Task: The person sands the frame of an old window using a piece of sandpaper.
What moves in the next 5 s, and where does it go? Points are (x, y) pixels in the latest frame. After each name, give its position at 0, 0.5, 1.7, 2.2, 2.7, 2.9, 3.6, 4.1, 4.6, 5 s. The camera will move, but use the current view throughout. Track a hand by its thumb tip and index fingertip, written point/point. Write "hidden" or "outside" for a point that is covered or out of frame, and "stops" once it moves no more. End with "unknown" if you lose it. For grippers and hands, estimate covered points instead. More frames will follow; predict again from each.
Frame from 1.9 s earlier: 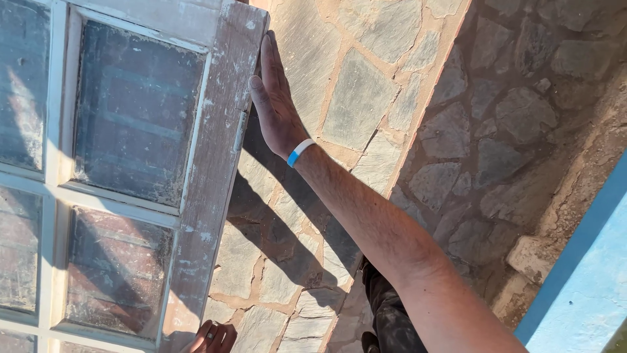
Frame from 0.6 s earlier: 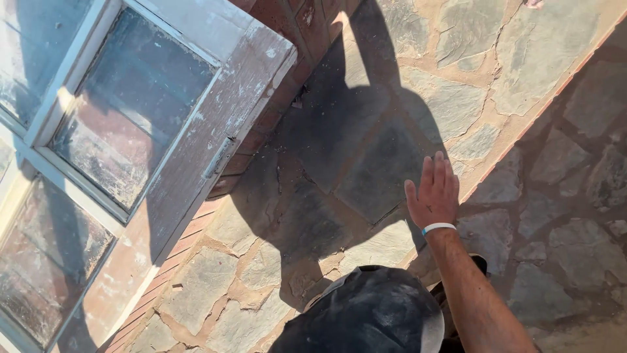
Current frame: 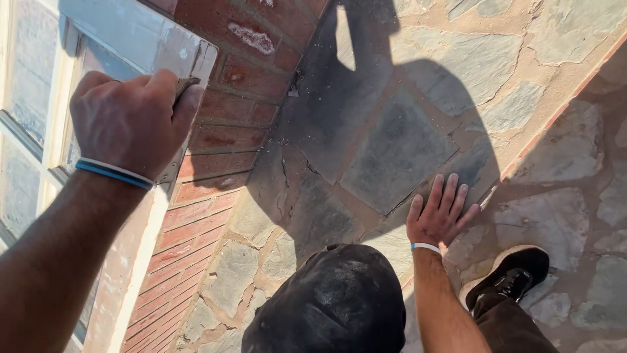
small folded piece of sandpaper: (186, 85) (192, 82) (194, 62) (208, 85) (199, 52) (205, 54) (195, 73) (187, 87) (190, 82) (181, 80)
left hand: (201, 97)/(166, 116) (206, 84)/(170, 94) (215, 68)/(183, 76) (209, 98)/(189, 106) (203, 66)/(170, 71) (196, 63)/(191, 34) (221, 53)/outside (208, 85)/(176, 47) (209, 81)/(175, 48) (202, 73)/(173, 51)

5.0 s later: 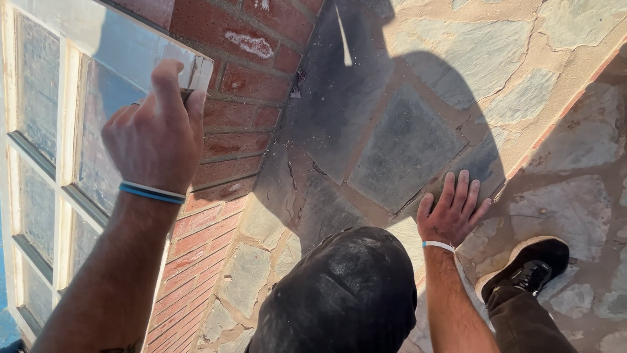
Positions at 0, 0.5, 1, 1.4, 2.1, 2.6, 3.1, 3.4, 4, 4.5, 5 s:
small folded piece of sandpaper: (186, 96) (186, 101) (190, 91) (193, 82) (199, 71) (213, 72) (201, 78) (203, 81) (209, 70) (187, 107) (184, 131)
left hand: (207, 87)/(176, 68) (203, 84)/(170, 56) (206, 90)/(178, 68) (213, 80)/(182, 53) (214, 88)/(186, 62) (221, 71)/(190, 44) (219, 81)/(187, 57) (220, 83)/(190, 56) (216, 77)/(182, 48) (209, 98)/(174, 67) (203, 123)/(168, 97)

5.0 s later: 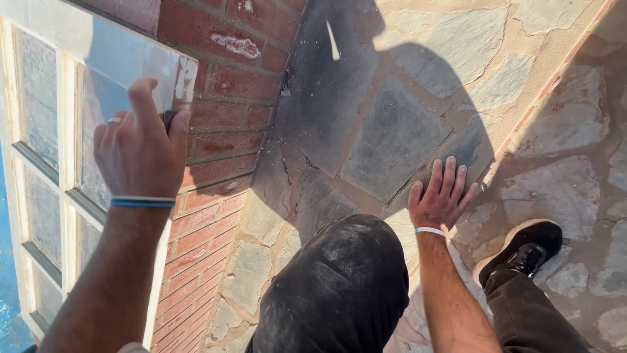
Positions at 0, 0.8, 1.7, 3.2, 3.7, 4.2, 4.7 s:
small folded piece of sandpaper: (168, 118) (176, 101) (157, 133) hidden hidden hidden hidden
left hand: (186, 110)/(148, 85) (165, 97)/(161, 101) (148, 111)/(154, 108) (132, 101)/(148, 106) (142, 77)/(154, 68) (152, 30)/(203, 49) (152, 64)/(164, 62)
right hand: (420, 179)/(438, 157) (416, 175)/(436, 153) outside (265, 327)/(288, 314) (258, 328)/(283, 316) (254, 320)/(281, 309) (256, 319)/(281, 307)

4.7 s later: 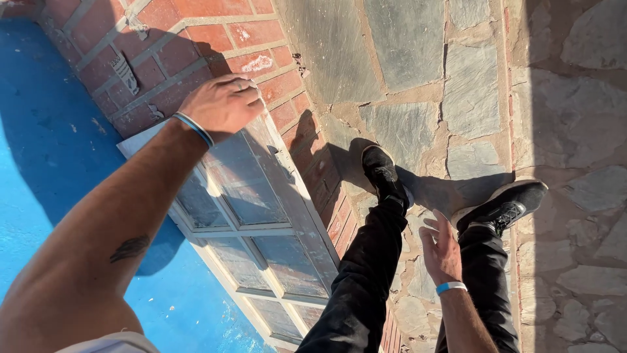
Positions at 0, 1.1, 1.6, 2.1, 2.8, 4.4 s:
left hand: (249, 111)/(252, 105) (252, 134)/(254, 131) (255, 126)/(258, 123) (253, 117)/(254, 112) (260, 128)/(258, 124) (228, 161)/(239, 153)
right hand: (422, 231)/(434, 214) (432, 234)/(444, 216) (432, 235)/(448, 214) (429, 230)/(445, 210) (431, 229)/(448, 209) (458, 246)/(473, 224)

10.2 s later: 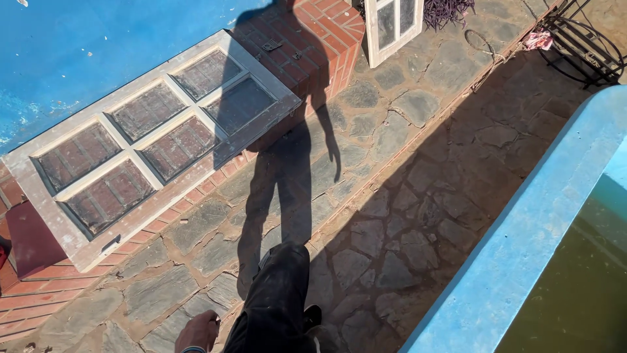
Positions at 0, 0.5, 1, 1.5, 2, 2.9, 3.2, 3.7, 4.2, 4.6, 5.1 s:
small folded piece of sandpaper: (216, 319) (235, 239) (248, 202) (258, 170) (267, 142) (267, 141) hidden hidden hidden hidden (200, 198)
left hand: (214, 325)/(215, 321) (236, 241)/(237, 240) (254, 160)/(253, 158) (262, 152)/(261, 144) (267, 145)/(262, 140) (265, 145)/(260, 142) (267, 142)/(264, 140) (265, 144)/(265, 143) (267, 142)/(265, 142) (270, 141)/(265, 137) (202, 196)/(194, 197)

